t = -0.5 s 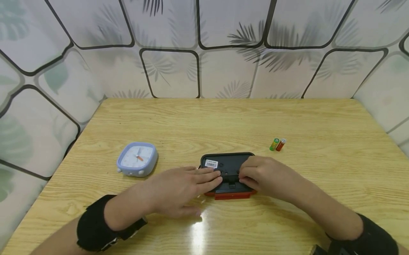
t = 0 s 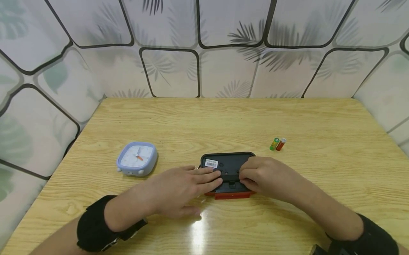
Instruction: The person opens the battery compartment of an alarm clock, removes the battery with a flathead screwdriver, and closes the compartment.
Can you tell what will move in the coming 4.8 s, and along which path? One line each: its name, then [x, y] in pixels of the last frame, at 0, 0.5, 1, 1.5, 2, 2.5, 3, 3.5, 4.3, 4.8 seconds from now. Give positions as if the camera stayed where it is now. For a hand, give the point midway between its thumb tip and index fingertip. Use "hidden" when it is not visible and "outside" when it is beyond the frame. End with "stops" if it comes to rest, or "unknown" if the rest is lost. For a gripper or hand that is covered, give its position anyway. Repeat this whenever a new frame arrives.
red alarm clock with black back: [229, 174] [229, 174] [229, 174] [229, 174] [229, 174] [229, 174] [229, 174] [231, 177] [232, 173] [234, 162]
black battery compartment cover: [231, 178] [231, 180] [231, 180] [231, 180] [231, 180] [231, 180] [231, 180] [232, 182] [234, 181] [234, 170]
right hand: [241, 181] [242, 182] [241, 182] [243, 184] [243, 184] [241, 188] [237, 179] [237, 180] [244, 181] [247, 172]

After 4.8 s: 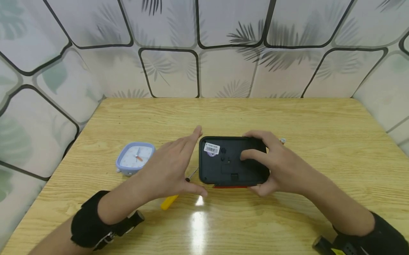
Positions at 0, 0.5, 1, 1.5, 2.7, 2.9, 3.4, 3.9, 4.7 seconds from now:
red alarm clock with black back: [233, 162] [229, 162] [222, 171] [220, 181] [220, 172] [219, 169] [217, 168] [216, 168] [177, 125]
black battery compartment cover: [234, 171] [232, 173] [237, 184] hidden hidden hidden hidden hidden hidden
left hand: [204, 161] [207, 161] [211, 170] [215, 178] [213, 167] [214, 165] [216, 170] [214, 171] [176, 128]
right hand: [247, 173] [242, 174] [237, 181] [229, 191] [234, 178] [237, 181] [235, 167] [239, 160] [244, 160]

